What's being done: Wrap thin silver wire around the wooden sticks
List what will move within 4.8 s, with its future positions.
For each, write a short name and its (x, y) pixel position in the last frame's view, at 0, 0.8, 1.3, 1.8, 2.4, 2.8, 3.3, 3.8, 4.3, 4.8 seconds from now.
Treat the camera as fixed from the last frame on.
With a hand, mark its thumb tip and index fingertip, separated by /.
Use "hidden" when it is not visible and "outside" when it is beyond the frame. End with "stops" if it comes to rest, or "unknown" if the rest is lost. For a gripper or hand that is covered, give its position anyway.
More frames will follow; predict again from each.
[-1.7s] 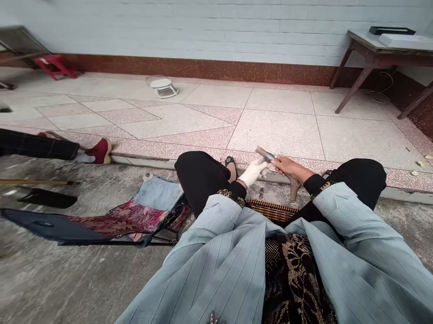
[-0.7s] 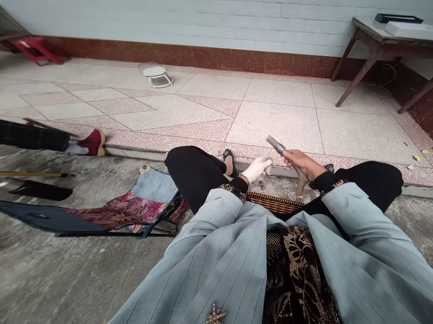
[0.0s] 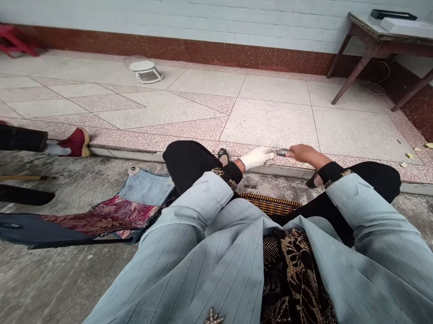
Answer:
thick crooked wooden stick: (294, 154) (293, 163) (297, 139) (299, 152) (295, 141) (296, 160) (298, 139) (298, 154) (295, 143) (302, 139)
thin reddish-brown stick: hidden (260, 183) (255, 185) (257, 188) (258, 184) (259, 186) (265, 190) (255, 182) (258, 185) (262, 187)
thin silver wire: (281, 152) (282, 167) (282, 131) (284, 150) (283, 132) (282, 162) (287, 128) (282, 153) (282, 138) (286, 138)
left hand: (276, 156)/(276, 160) (270, 143)/(270, 146) (275, 145)/(276, 146) (266, 141)/(268, 142) (271, 145)/(270, 152) (274, 151)/(273, 153) (273, 153)/(272, 155) (273, 146)/(271, 151) (278, 151)/(276, 156) (275, 131)/(275, 134)
right hand: (285, 156)/(292, 157) (288, 169)/(297, 167) (284, 133)/(287, 140) (287, 150)/(291, 157) (285, 134)/(286, 141) (287, 162)/(296, 165) (288, 130)/(289, 137) (286, 152)/(292, 158) (283, 140)/(288, 146) (290, 138)/(296, 145)

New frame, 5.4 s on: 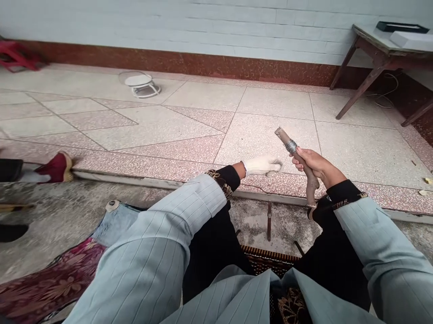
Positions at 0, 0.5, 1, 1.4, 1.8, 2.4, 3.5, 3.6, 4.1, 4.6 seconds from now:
thick crooked wooden stick: (302, 159) (302, 180) (308, 161) (307, 177) (298, 178) (306, 166) (309, 160) (308, 161) (306, 179) (308, 162)
thin reddish-brown stick: (269, 221) (265, 214) (271, 211) (272, 206) (274, 205) stops
thin silver wire: (291, 147) (287, 180) (295, 150) (295, 177) (285, 179) (291, 154) (295, 150) (296, 149) (294, 179) (294, 152)
left hand: (283, 170)/(279, 174) (278, 175)/(277, 176) (287, 171)/(286, 175) (278, 167)/(279, 170) (279, 166)/(278, 169) (285, 173)/(283, 176) (285, 174)/(285, 176) (285, 173)/(284, 175) (279, 176)/(278, 177) (288, 173)/(289, 179)
right hand: (294, 147)/(292, 156) (293, 181)/(295, 186) (296, 151)/(300, 159) (299, 177)/(304, 184) (289, 182)/(298, 183) (293, 155)/(295, 163) (297, 153)/(301, 160) (297, 150)/(299, 159) (299, 180)/(304, 185) (296, 155)/(300, 162)

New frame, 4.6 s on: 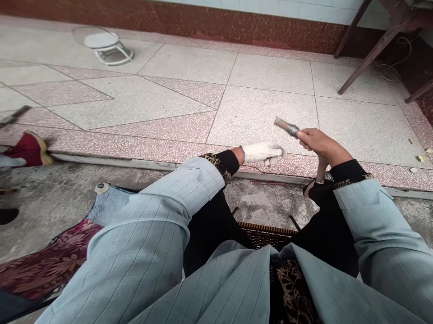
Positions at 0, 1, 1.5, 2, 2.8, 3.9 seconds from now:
thick crooked wooden stick: (306, 141) (295, 147) (302, 147) (297, 168) (296, 168) (299, 171)
thin silver wire: (292, 131) (285, 145) (288, 135) (287, 171) (286, 171) (289, 173)
left hand: (285, 153)/(285, 160) (278, 158)/(273, 161) (278, 158)/(275, 162) (277, 153)/(272, 156) stops
right hand: (294, 134)/(298, 141) (287, 147)/(294, 149) (292, 135)/(294, 145) (289, 172)/(301, 171) (291, 170)/(302, 172) (293, 171)/(301, 176)

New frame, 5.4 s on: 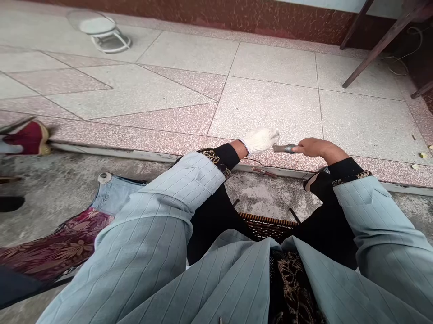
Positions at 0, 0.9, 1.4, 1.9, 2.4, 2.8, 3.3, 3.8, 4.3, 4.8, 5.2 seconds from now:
thick crooked wooden stick: (300, 149) (297, 163) (305, 142) (304, 160) (303, 142) (309, 154) (302, 152) (313, 146) (315, 143) (305, 166) (308, 138)
thin reddish-brown stick: (265, 172) (268, 168) (268, 172) (268, 177) (257, 166) (259, 170) (256, 154) (276, 168) (260, 156) (265, 162) (265, 160)
thin silver wire: (289, 148) (285, 166) (296, 139) (291, 161) (295, 140) (296, 152) (292, 152) (299, 136) (306, 131) (295, 168) (296, 132)
left hand: (279, 137)/(274, 141) (279, 144)/(274, 146) (283, 140)/(278, 143) (280, 145)/(277, 148) (283, 147)/(280, 151) (280, 144)/(276, 149) (281, 146)/(279, 149) (285, 135)/(283, 142) (281, 133)/(280, 140) (281, 146)/(279, 151) (288, 139)/(285, 148)
right hand: (290, 150)/(301, 155) (290, 167)/(302, 168) (295, 141)/(305, 146) (296, 161)/(301, 166) (293, 143)/(304, 147) (300, 152)/(301, 161) (293, 153)/(304, 155) (309, 134)/(301, 145) (316, 130)/(302, 143) (304, 166)/(308, 172) (295, 136)/(303, 143)

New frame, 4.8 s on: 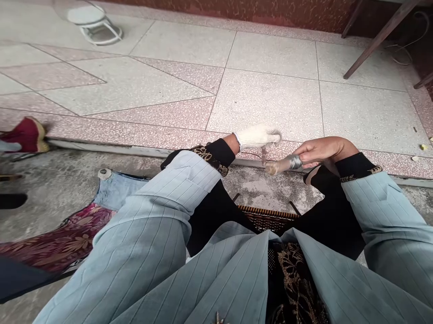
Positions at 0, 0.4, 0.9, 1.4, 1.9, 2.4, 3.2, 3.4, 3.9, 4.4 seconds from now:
thick crooked wooden stick: (304, 159) (307, 131) (330, 115) (329, 174) (295, 169) (298, 153) (293, 167) (293, 160) (302, 173) (295, 177)
thin reddish-brown stick: (264, 156) (263, 153) (263, 161) (263, 168) (265, 177) (262, 185) (258, 189) stops
thin silver wire: (294, 162) (295, 125) (324, 93) (305, 156) (284, 173) (286, 143) (283, 170) (284, 160) (286, 158) (285, 181)
left hand: (280, 140)/(278, 145) (287, 132)/(284, 141) (285, 134)/(282, 141) (272, 151)/(271, 155) (278, 153)/(276, 157) (281, 167)/(281, 171) (275, 172)/(276, 173) (278, 173)/(279, 175) (276, 164)/(276, 166) (277, 170)/(277, 173)
right hand: (303, 159)/(307, 166) (294, 129)/(302, 136) (336, 87)/(317, 114) (318, 168)/(316, 172) (286, 174)/(298, 171) (289, 142)/(289, 152) (286, 171)/(293, 168) (284, 161)/(293, 159) (292, 167)/(293, 172) (287, 181)/(299, 180)

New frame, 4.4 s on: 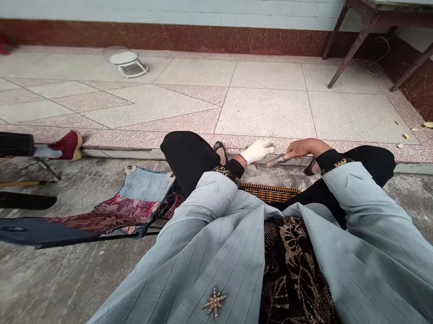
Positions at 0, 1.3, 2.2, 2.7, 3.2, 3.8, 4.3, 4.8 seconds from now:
thick crooked wooden stick: (290, 156) (291, 146) (291, 154) (292, 133) (293, 135) (291, 153) (293, 132) (292, 151)
thin reddish-brown stick: (256, 167) hidden (250, 180) (251, 175) (249, 180) stops
thin silver wire: (281, 159) (281, 146) (281, 156) (282, 128) (282, 124) (282, 156) (282, 122) (280, 152)
right hand: (283, 159)/(293, 159) (286, 149)/(293, 150) (288, 155)/(297, 158) (283, 132)/(287, 137) (285, 125)/(285, 133) (286, 157)/(296, 157) (284, 124)/(285, 132) (287, 153)/(295, 156)

